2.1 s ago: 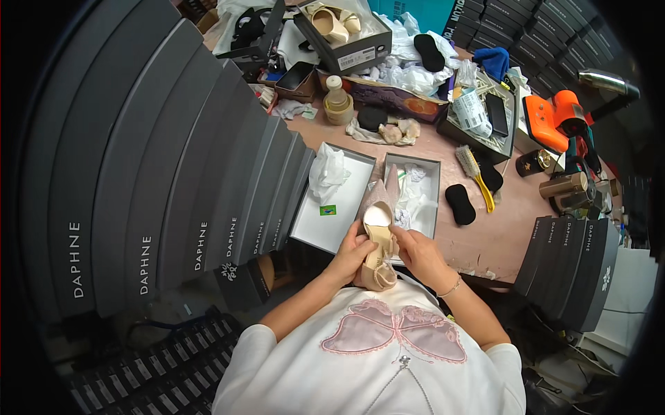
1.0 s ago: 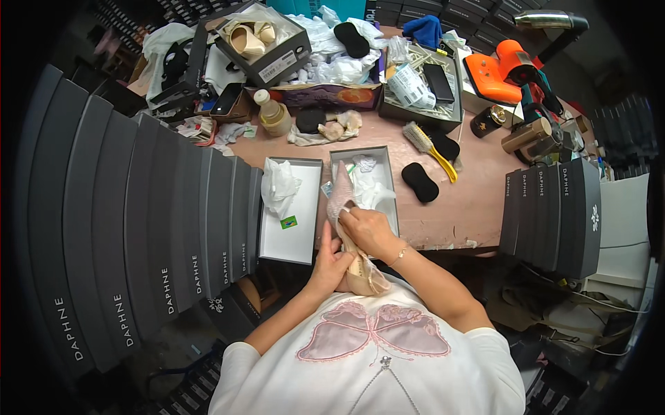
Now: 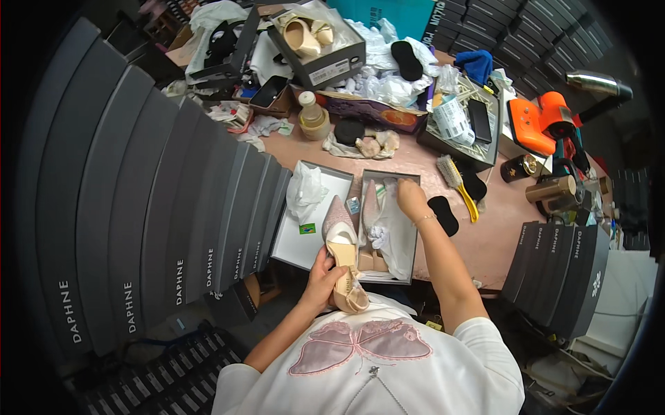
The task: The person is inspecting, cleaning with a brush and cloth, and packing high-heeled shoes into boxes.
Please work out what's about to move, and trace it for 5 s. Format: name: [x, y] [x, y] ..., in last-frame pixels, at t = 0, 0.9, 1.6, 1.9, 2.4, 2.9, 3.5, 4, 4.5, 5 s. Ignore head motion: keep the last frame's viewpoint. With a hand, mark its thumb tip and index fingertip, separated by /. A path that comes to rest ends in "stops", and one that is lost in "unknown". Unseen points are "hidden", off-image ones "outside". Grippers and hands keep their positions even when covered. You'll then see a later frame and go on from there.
pink pointed high-heeled shoe: [343, 254] [367, 254] [314, 196] [314, 196] [314, 196] [314, 196] [314, 196] [311, 194] [317, 203] [352, 222]
pink pointed high-heeled shoe: [370, 223] [370, 223] [378, 225] [367, 230] [364, 258] [362, 262] [404, 259] [383, 247] [391, 218] [400, 230]
small white tissue wad: [381, 205] [365, 228] hidden hidden hidden hidden hidden hidden hidden hidden
small white tissue wad: [378, 237] [378, 237] [378, 237] [378, 237] [385, 196] [358, 251] hidden hidden hidden hidden
left hand: [348, 268]/[336, 241] [367, 267]/[356, 237] [368, 237]/[364, 226] [355, 220]/[358, 217] [347, 238]/[358, 242] [350, 237]/[362, 235] [396, 251]/[395, 235] [311, 196]/[303, 195] [313, 204]/[318, 202] [345, 252]/[368, 236]
right hand: [396, 193]/[394, 186] [362, 231]/[369, 210] [373, 268]/[379, 262] [380, 251]/[383, 245] [380, 209]/[375, 200] [368, 247]/[366, 239] [400, 230]/[412, 201] [379, 218]/[387, 203] [387, 253]/[395, 235] [404, 257]/[391, 241]

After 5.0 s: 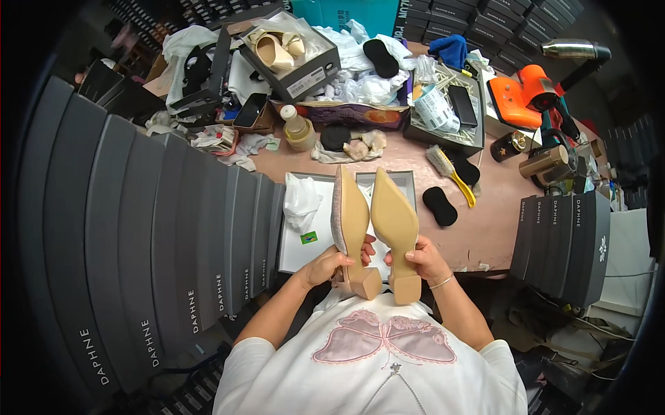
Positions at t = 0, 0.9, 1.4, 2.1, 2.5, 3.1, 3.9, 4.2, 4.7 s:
pink pointed high-heeled shoe: [351, 228] [362, 259] [359, 251] [347, 256] [360, 253] [361, 262] [323, 255] stops
pink pointed high-heeled shoe: [398, 230] [378, 216] stops
yellow cleaning sponge: [374, 140] [374, 140] [374, 140] [385, 161] [393, 227] [401, 217] [318, 137] [284, 119] [286, 120]
left hand: [349, 258]/[370, 239] [352, 252]/[370, 262] [357, 224]/[378, 221] [333, 225]/[357, 218] [343, 223]/[371, 213] [344, 229]/[370, 219] [310, 233]/[333, 223] stops
right hand: [407, 254]/[393, 240] [387, 223]/[382, 212] [395, 169]/[396, 169] [396, 159]/[385, 146] [395, 226]/[376, 219] [402, 212]/[394, 208] [329, 141]/[311, 127] [299, 118]/[283, 107] [302, 121]/[282, 108]

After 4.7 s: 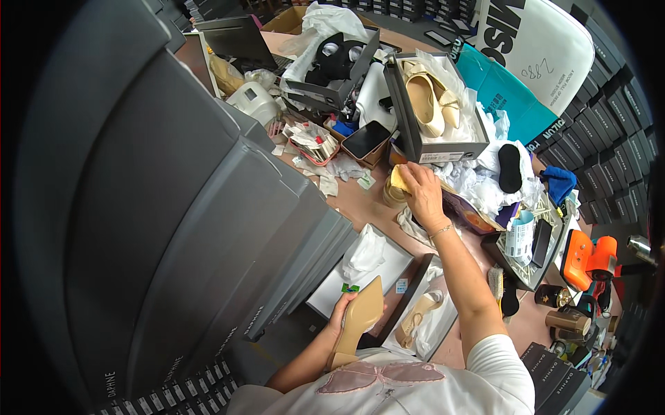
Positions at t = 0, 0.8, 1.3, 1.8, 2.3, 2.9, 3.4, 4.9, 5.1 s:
pink pointed high-heeled shoe: [359, 319] [356, 320] [355, 324] [358, 322] [375, 326] [382, 330] [381, 326] [382, 324] [375, 329]
yellow cleaning sponge: [400, 178] [402, 178] [468, 199] [418, 187] [390, 325] [417, 298] [421, 290] [422, 282] [428, 295]
clear bottle with white cap: [396, 188] [397, 188] [431, 196] [407, 194] stops
left hand: [354, 293]/[377, 291] [352, 297]/[376, 292] [352, 301]/[377, 297] [354, 299]/[379, 295] [386, 293]/[406, 287] [401, 300]/[420, 292] [397, 299]/[416, 294] stops
right hand: [412, 187]/[403, 164] [405, 191]/[403, 165] [457, 202]/[469, 185] [426, 194]/[425, 171] [400, 327]/[401, 321] [395, 332]/[399, 330] [393, 336]/[395, 335] [407, 305]/[412, 302] [404, 312]/[409, 312]

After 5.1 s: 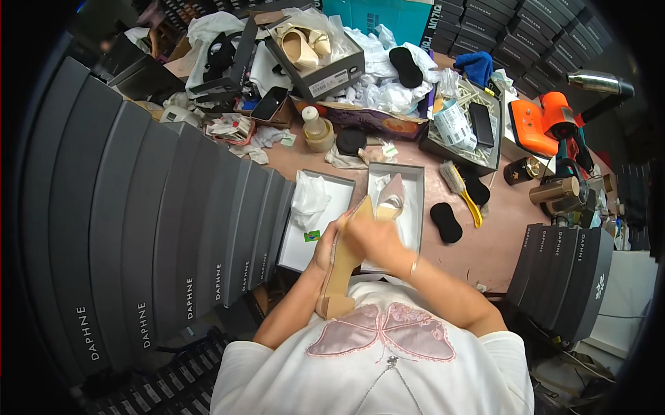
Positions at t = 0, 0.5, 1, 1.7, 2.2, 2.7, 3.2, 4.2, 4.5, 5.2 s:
pink pointed high-heeled shoe: [343, 259] [327, 222] [311, 208] [311, 208] [311, 208] [311, 208] [311, 208] [311, 208] [311, 208] [351, 217]
pink pointed high-heeled shoe: [390, 205] [390, 205] [404, 219] [390, 266] [367, 264] [362, 263] [363, 266] [388, 246] [384, 234] [401, 222]
yellow cleaning sponge: [371, 203] [401, 229] [431, 256] [405, 190] [384, 221] hidden hidden [434, 163] [431, 168] [431, 168]
left hand: [342, 218]/[364, 209] [325, 194]/[325, 176] [363, 218]/[379, 235] [372, 237]/[396, 247] [365, 222]/[385, 218] [357, 222]/[376, 213] [357, 225]/[379, 221] [373, 209]/[400, 204] [356, 205]/[377, 197] [347, 235]/[356, 237]
right hand: [354, 227]/[359, 225] [391, 254]/[395, 240] [432, 246]/[426, 234] [416, 190]/[410, 186] [382, 240]/[384, 238] [364, 249]/[365, 239] [360, 248]/[344, 229] [427, 182]/[436, 158] [391, 267]/[375, 264] [400, 244]/[388, 237]

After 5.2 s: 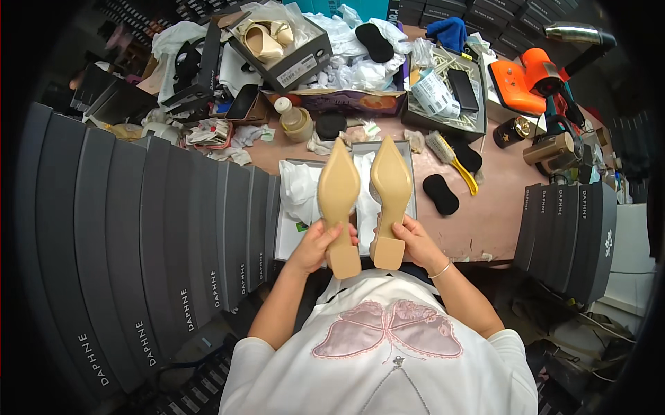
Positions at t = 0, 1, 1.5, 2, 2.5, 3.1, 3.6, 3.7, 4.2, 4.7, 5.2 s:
pink pointed high-heeled shoe: [339, 202] [351, 205] [342, 210] [351, 208] [377, 212] [380, 214] [373, 211] [374, 211] [356, 208] [362, 205] [341, 186]
yellow cleaning sponge: [415, 140] [415, 140] [415, 140] [420, 158] [402, 227] [395, 249] [391, 253] [390, 254] [385, 258] [408, 209] [414, 141]
left hand: [337, 221]/[347, 222] [340, 219]/[364, 226] [352, 224]/[355, 212] [361, 218]/[363, 207] [385, 220]/[391, 214] [388, 226]/[391, 227] [384, 224]/[386, 228] [385, 224]/[388, 228] [371, 220]/[377, 225] [368, 215]/[374, 215] [332, 199]/[353, 180]
right hand: [393, 223]/[380, 217] [397, 226]/[385, 220] [425, 144]/[423, 140] [419, 167]/[424, 166] [404, 242]/[402, 228] [394, 261]/[407, 256] [393, 252]/[401, 250] [394, 242]/[402, 238] [397, 272]/[393, 259] [414, 226]/[414, 210] [390, 239]/[392, 217]

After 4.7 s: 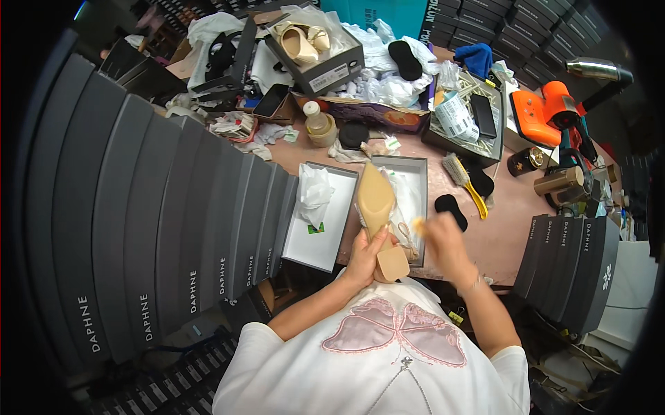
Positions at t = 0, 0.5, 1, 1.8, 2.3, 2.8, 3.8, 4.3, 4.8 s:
pink pointed high-heeled shoe: [377, 216] [360, 195] [365, 212] [445, 214] [433, 254] [427, 238] hidden hidden hidden
pink pointed high-heeled shoe: [401, 230] [401, 230] [401, 230] [401, 230] [401, 230] [401, 230] [401, 230] [397, 209] [488, 243]
white shoe wrapping bag: [314, 194] [314, 194] [314, 194] [322, 172] [407, 184] [403, 201] [507, 240] [508, 263] [508, 263]
yellow cleaning sponge: [419, 225] [433, 161] stops
left hand: [382, 225]/[387, 227] [351, 205]/[372, 190] [372, 209]/[381, 210] [342, 204]/[341, 197] [385, 179]/[380, 170] [378, 210]/[385, 199] [448, 285]/[458, 260] [386, 221]/[378, 214] [410, 197]/[398, 186]
right hand: [424, 241]/[426, 226] [401, 250]/[404, 229] [385, 288]/[382, 236] [462, 254]/[455, 232] [499, 287]/[464, 266] [476, 244]/[451, 235] [480, 259]/[486, 252] [395, 265]/[400, 235] [473, 285]/[477, 258]

